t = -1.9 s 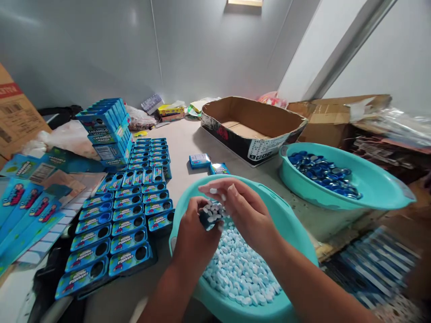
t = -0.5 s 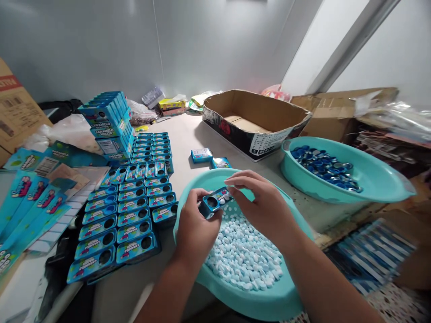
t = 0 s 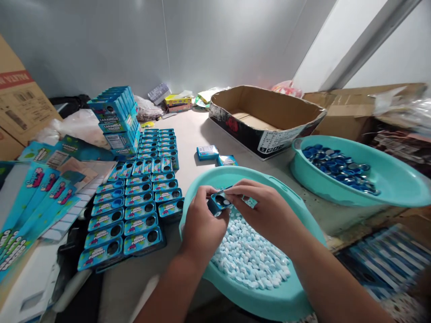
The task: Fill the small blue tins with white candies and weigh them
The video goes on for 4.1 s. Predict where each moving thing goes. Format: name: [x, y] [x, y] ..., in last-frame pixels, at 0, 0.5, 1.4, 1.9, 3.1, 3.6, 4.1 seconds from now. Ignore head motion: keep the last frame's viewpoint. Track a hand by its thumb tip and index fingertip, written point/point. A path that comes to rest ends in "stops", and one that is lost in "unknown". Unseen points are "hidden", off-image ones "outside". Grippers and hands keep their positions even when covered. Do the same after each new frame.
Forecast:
small blue candy tin: [222, 201] [224, 200] [174, 262] [181, 231] [184, 218] [174, 221] [174, 221]
left hand: [224, 208]/[217, 194] [226, 207]/[218, 194] [154, 247]/[180, 250] [176, 241]/[183, 250] [190, 222]/[191, 199] [149, 240]/[147, 206] [161, 240]/[145, 213]
right hand: [230, 192]/[222, 198] [227, 190]/[222, 187] unknown

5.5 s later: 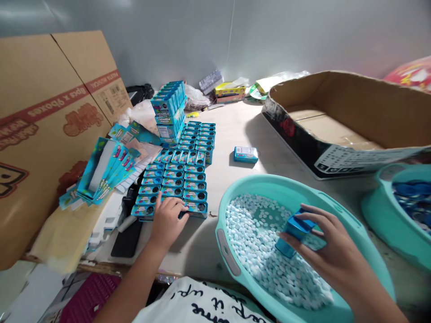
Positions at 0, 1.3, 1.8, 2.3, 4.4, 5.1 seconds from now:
small blue candy tin: [295, 233] [256, 212] [248, 210] [250, 212] [257, 224] [252, 206]
handful of white candies: hidden hidden hidden [278, 204] hidden [315, 212]
left hand: [185, 210]/[186, 213] [273, 248]/[245, 189] [267, 228]/[239, 188] [263, 232]/[242, 190] [255, 239]/[252, 200] [254, 212]/[238, 190]

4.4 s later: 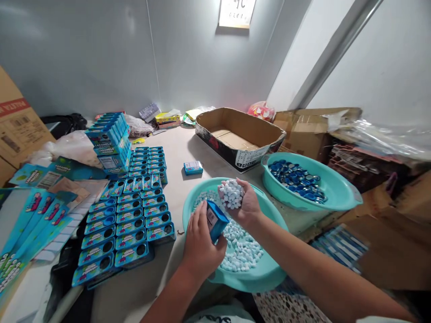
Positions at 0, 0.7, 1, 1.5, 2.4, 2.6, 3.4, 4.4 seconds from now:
small blue candy tin: [215, 221] [208, 207] [226, 218] [225, 222] stops
handful of white candies: hidden [242, 196] [250, 196] [256, 197] [248, 202] [246, 201] [245, 206] [244, 213]
left hand: [217, 234]/[206, 202] [209, 211]/[194, 198] [229, 224]/[213, 209] [225, 231]/[216, 214] [223, 237]/[221, 217] [224, 238]/[224, 210] [223, 237]/[225, 218] [222, 237]/[224, 218]

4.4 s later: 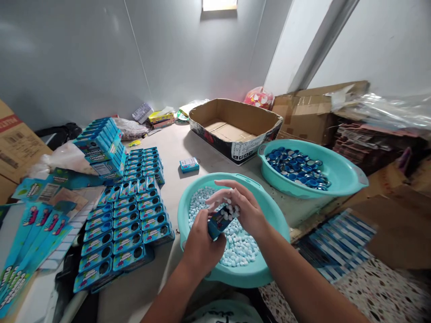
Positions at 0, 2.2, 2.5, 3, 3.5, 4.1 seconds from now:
small blue candy tin: [220, 221] [201, 215] [206, 213] [216, 218] stops
handful of white candies: hidden hidden [223, 187] [234, 184] [229, 190] [220, 195]
left hand: [217, 233]/[217, 214] [206, 218]/[196, 206] [207, 222]/[201, 209] [214, 229]/[213, 210] stops
right hand: [233, 189]/[215, 185] [204, 193]/[197, 204] [225, 177]/[221, 174] [238, 169]/[235, 169] [234, 171]/[227, 176] [228, 175]/[218, 184]

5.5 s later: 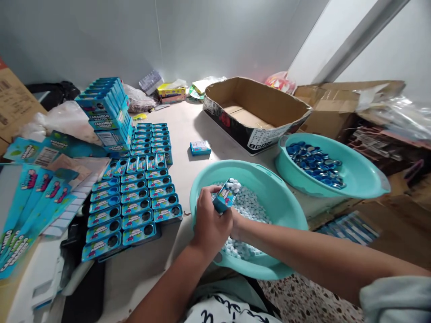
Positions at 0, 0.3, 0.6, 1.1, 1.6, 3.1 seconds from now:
small blue candy tin: [226, 196] [225, 200] [227, 202] [231, 205] [229, 203] [224, 199]
handful of white candies: hidden [234, 186] [246, 175] [252, 180] [246, 186] hidden
left hand: [223, 207]/[221, 191] [227, 206]/[221, 193] [226, 212]/[224, 196] [226, 216]/[230, 198] [227, 214]/[227, 196] [224, 209]/[221, 193]

